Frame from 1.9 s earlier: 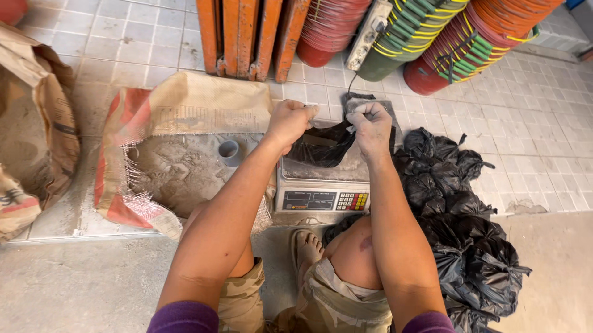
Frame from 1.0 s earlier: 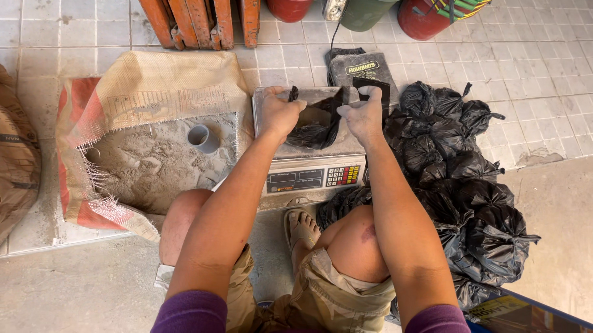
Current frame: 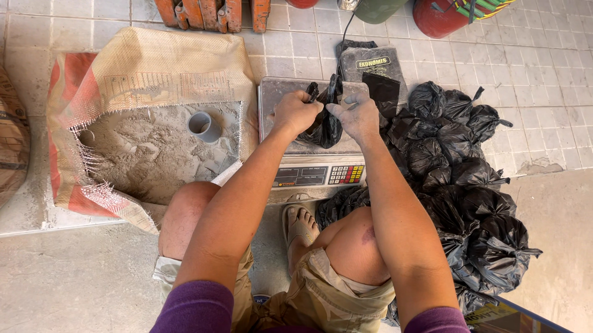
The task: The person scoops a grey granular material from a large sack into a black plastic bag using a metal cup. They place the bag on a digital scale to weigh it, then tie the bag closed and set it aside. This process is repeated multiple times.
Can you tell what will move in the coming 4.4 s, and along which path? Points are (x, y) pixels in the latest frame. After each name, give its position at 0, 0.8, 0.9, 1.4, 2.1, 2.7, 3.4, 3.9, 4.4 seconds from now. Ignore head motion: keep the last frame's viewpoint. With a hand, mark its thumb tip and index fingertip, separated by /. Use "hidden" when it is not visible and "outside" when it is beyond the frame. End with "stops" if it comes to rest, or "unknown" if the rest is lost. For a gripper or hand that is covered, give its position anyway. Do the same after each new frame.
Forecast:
black plastic bag: (322, 122) (321, 122) (321, 121) (321, 116) (313, 120) (162, 155) (136, 176) (127, 180) (124, 188)
grey scoop cup: (203, 126) (203, 126) (203, 126) (203, 126) (203, 126) (200, 126) (197, 126) (167, 139) (128, 153)
left hand: (321, 103)/(316, 103) (326, 103)/(321, 103) (337, 100)/(320, 98) (323, 75)/(289, 68) (317, 87)/(317, 96) (124, 126)/(129, 125) (164, 190)/(159, 190) (167, 194)/(164, 191) (171, 191)/(170, 189)
right hand: (331, 106)/(346, 101) (325, 107)/(336, 101) (323, 107)/(335, 100) (377, 79)/(375, 82) (324, 85)/(331, 86) (188, 115)/(194, 114) (184, 127)/(214, 111) (157, 144)/(172, 130) (124, 172)/(129, 138)

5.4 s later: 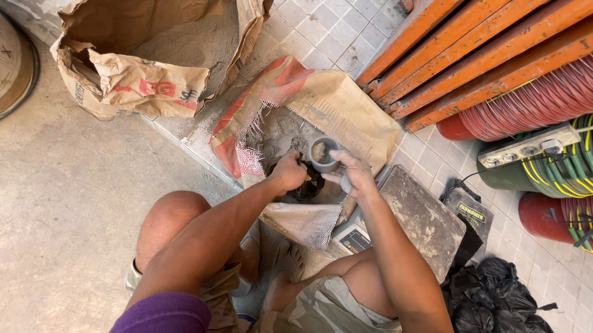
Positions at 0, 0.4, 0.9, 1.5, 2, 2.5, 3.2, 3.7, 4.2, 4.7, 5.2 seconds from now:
black plastic bag: (304, 182) (299, 186) (290, 188) (301, 182) (314, 183) (313, 178) (399, 184) (457, 235) (460, 244) (458, 240) (451, 225)
grey scoop cup: (324, 154) (315, 158) (305, 159) (333, 153) hidden hidden (329, 179) stops
left hand: (302, 166)/(302, 156) (296, 170)/(294, 154) (287, 169)/(286, 154) (293, 173)/(288, 156) (307, 180)/(295, 165) (313, 159)/(312, 156) (410, 154)/(410, 144) (468, 215)/(470, 205) (480, 232)/(468, 221) (484, 238)/(467, 223) (470, 197)/(459, 200)
right hand: (331, 153)/(334, 151) (303, 170)/(326, 145) (303, 177)/(314, 146) (334, 150)/(346, 149) (320, 167)/(330, 176) (328, 167)/(327, 174) (425, 179)/(428, 177) (481, 235)/(482, 234) (460, 235)/(479, 240) (460, 231)/(479, 238) (481, 204)/(475, 211)

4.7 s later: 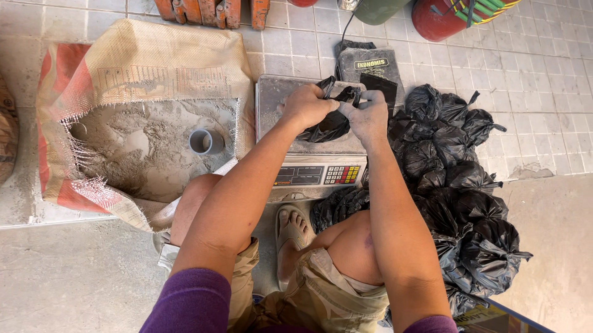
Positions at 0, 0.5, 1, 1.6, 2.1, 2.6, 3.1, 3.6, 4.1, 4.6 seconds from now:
black plastic bag: (327, 120) (296, 116) (173, 170) (172, 178) (167, 184) (179, 179) (165, 194) (160, 200) (160, 186) (145, 189)
grey scoop cup: (205, 142) (205, 142) hidden hidden (171, 131) (164, 106) (171, 165) (172, 166) (168, 149) (183, 94)
left hand: (340, 103)/(326, 96) (291, 75)/(288, 85) (149, 149)/(142, 147) (168, 195)/(164, 189) (163, 202)/(159, 196) (165, 187)/(159, 182) (149, 186)/(150, 181) (152, 196)/(156, 190) (150, 196)/(129, 191) (125, 197)/(125, 193)
right hand: (336, 106)/(360, 97) (320, 70)/(320, 81) (183, 142)/(189, 150) (172, 155)/(188, 136) (174, 147)/(166, 111) (149, 122)/(168, 91) (158, 187)/(175, 159) (163, 187)/(174, 163) (157, 151)/(171, 122) (180, 113)/(179, 74)

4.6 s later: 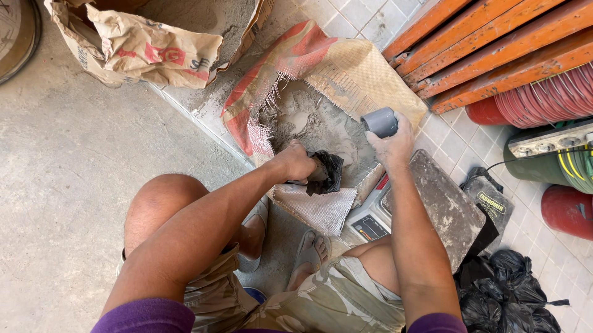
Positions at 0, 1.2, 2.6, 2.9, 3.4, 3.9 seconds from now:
black plastic bag: (322, 172) (318, 177) (353, 161) (369, 157) (479, 214) (482, 234)
grey scoop cup: (379, 123) (341, 145) hidden hidden hidden (391, 180)
left hand: (310, 168)/(301, 161) (310, 154)/(310, 143) (360, 125)/(363, 115) (379, 136)/(384, 126) (509, 189)/(523, 181) (499, 221)/(503, 204)
right hand: (368, 134)/(394, 112) (331, 164)/(356, 142) (371, 158)/(373, 156) (386, 148)/(389, 148) (519, 213)/(521, 213) (500, 241)/(504, 243)

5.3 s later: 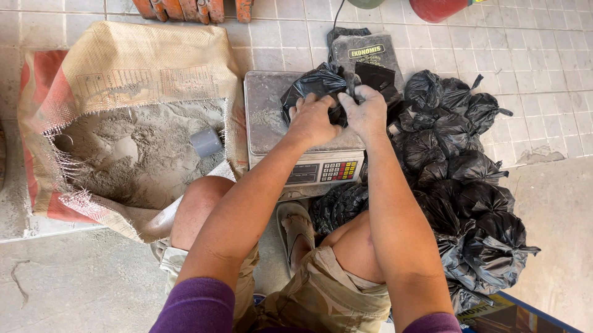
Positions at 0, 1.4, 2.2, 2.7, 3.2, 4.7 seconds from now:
black plastic bag: (315, 94) (156, 184) (146, 177) (142, 178) (164, 172) (153, 190)
grey scoop cup: (206, 142) hidden hidden hidden hidden (149, 171)
left hand: (341, 131)/(334, 108) (135, 190)/(139, 197) (113, 189)/(127, 188) (112, 194)/(113, 196) (125, 183)/(135, 183) (123, 183)/(120, 167)
right hand: (339, 97)/(347, 93) (123, 161)/(129, 160) (137, 142)/(140, 139) (138, 137)/(143, 132) (175, 141)/(180, 128) (135, 194)/(161, 160)

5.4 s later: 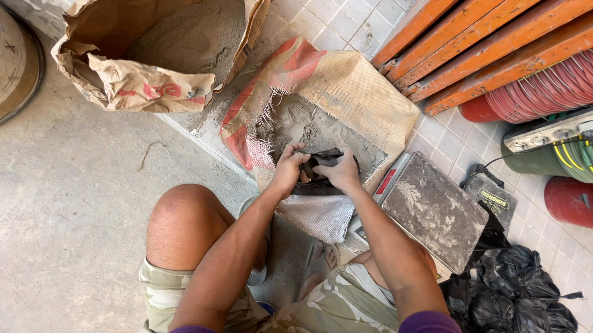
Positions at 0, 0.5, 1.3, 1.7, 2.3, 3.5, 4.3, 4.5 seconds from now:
black plastic bag: (318, 176) (328, 170) (329, 172) (315, 177) (333, 172) (423, 189) (475, 222) (478, 224)
grey scoop cup: (323, 163) (350, 141) (362, 127) (331, 160) hidden hidden (395, 186) (395, 186)
left hand: (306, 156)/(305, 146) (311, 158)/(310, 148) (310, 159)/(308, 149) (306, 151)/(305, 144) (316, 161)/(314, 154) (452, 157)/(449, 142) (494, 205)/(488, 179) (485, 208)/(483, 183)
right hand: (314, 167)/(341, 149) (346, 149)/(377, 128) (357, 128)/(382, 122) (327, 181)/(338, 152) (348, 156)/(364, 156) (452, 177)/(450, 179) (495, 222)/(495, 221) (493, 224)/(504, 228)

